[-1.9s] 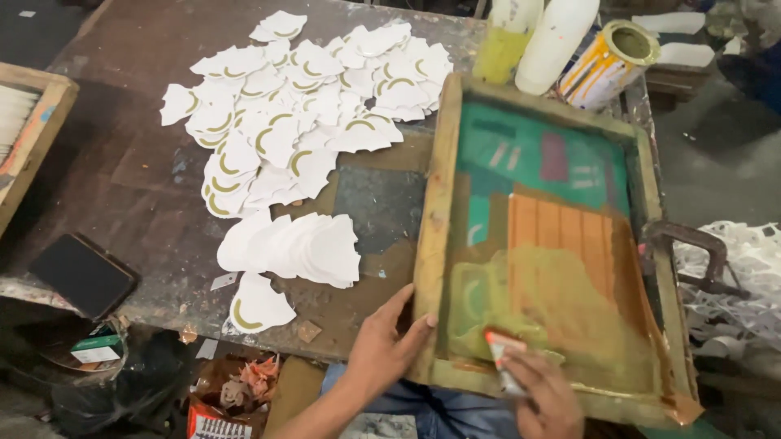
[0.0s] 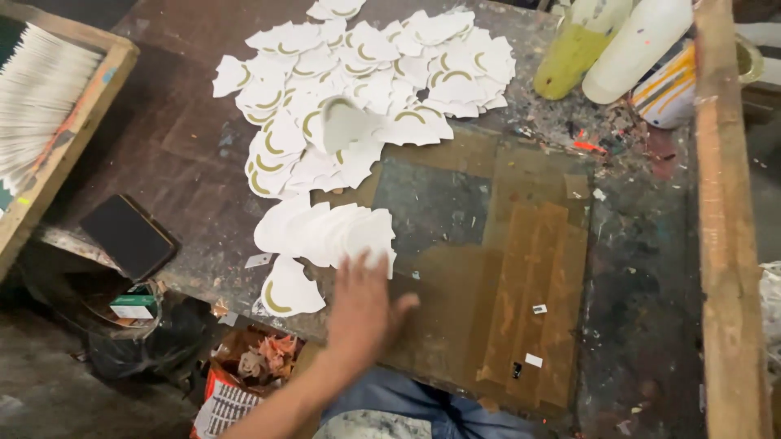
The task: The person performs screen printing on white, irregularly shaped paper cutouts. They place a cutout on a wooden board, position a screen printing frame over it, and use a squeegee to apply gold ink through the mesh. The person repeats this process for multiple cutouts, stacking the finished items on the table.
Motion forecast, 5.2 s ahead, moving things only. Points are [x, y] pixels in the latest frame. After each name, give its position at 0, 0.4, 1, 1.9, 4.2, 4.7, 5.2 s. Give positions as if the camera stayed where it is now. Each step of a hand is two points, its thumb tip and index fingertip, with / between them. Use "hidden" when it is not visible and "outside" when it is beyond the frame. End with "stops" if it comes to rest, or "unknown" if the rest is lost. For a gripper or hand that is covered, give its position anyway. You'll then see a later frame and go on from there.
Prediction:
wooden screen printing frame: hidden [692, 232] [689, 264] [588, 275] hidden [685, 242] [677, 258]
small orange-edged squeegee: hidden [761, 392] [756, 421] [512, 366] hidden [742, 395] [743, 414]
white paper cutout: [369, 240] [464, 291] [512, 305] hidden hidden hidden hidden
white paper cutout: hidden [369, 239] [369, 239] [369, 239] [439, 259] [489, 287] [510, 309]
left hand: [415, 299]/[382, 254] [497, 383]/[486, 329] [567, 413]/[550, 329] [455, 331]/[429, 289] [437, 305]/[448, 285] [515, 371]/[499, 314] [552, 429]/[539, 344]

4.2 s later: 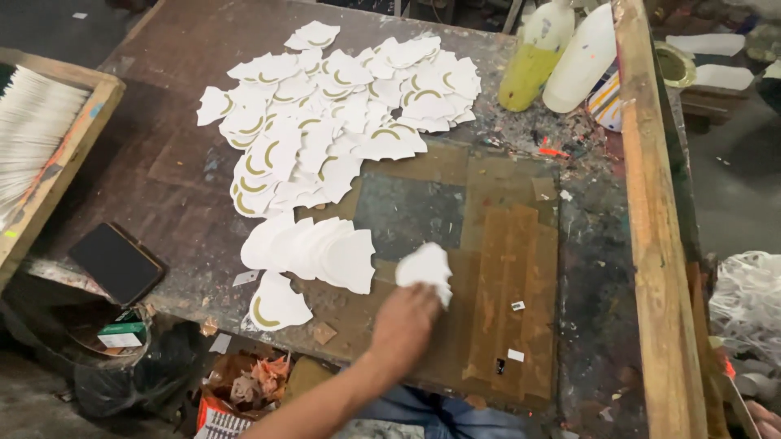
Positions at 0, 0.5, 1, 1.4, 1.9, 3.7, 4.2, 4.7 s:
wooden screen printing frame: hidden [662, 243] [655, 259] [652, 262] [632, 245] hidden hidden [686, 251]
small orange-edged squeegee: hidden [733, 389] [735, 408] [719, 390] [665, 378] hidden hidden [767, 413]
white paper cutout: [426, 273] [475, 296] [496, 317] [502, 315] [499, 314] [498, 330] hidden hidden
white paper cutout: hidden [400, 249] [400, 249] [400, 249] [400, 249] [400, 249] [442, 280] [497, 297]
left hand: [426, 318]/[436, 297] [505, 376]/[486, 322] [544, 432]/[526, 348] [515, 392]/[507, 337] [508, 392]/[501, 319] [496, 283]/[498, 272] [475, 357]/[448, 298] [537, 383]/[522, 311]

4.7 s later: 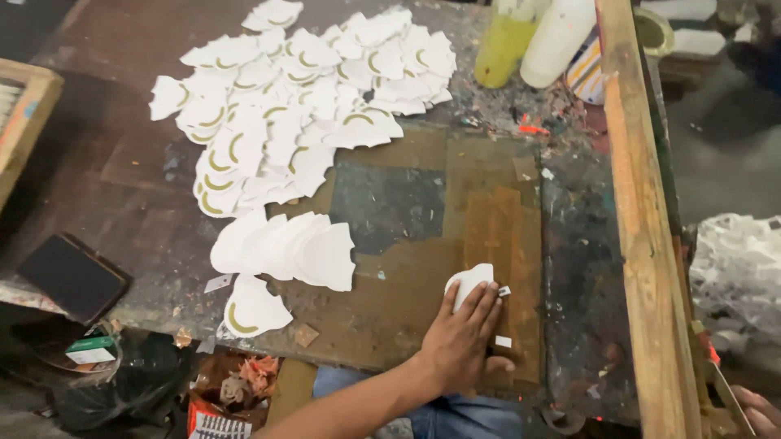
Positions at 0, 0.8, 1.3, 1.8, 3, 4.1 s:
wooden screen printing frame: [649, 232] [625, 238] [561, 242] [520, 249] [506, 259] [514, 256]
small orange-edged squeegee: [725, 380] [696, 360] [548, 340] [547, 331] [501, 266] [489, 352]
left hand: [512, 370]/[495, 301] [509, 390]/[499, 323] [434, 325]/[432, 281] [407, 304]/[396, 282] [413, 312]/[394, 284] [416, 309]/[395, 284]
right hand: [767, 401]/[732, 385] [703, 390]/[711, 382] [564, 373]/[560, 343] [583, 358]/[546, 327] [500, 268]/[502, 273] [504, 371]/[495, 347]

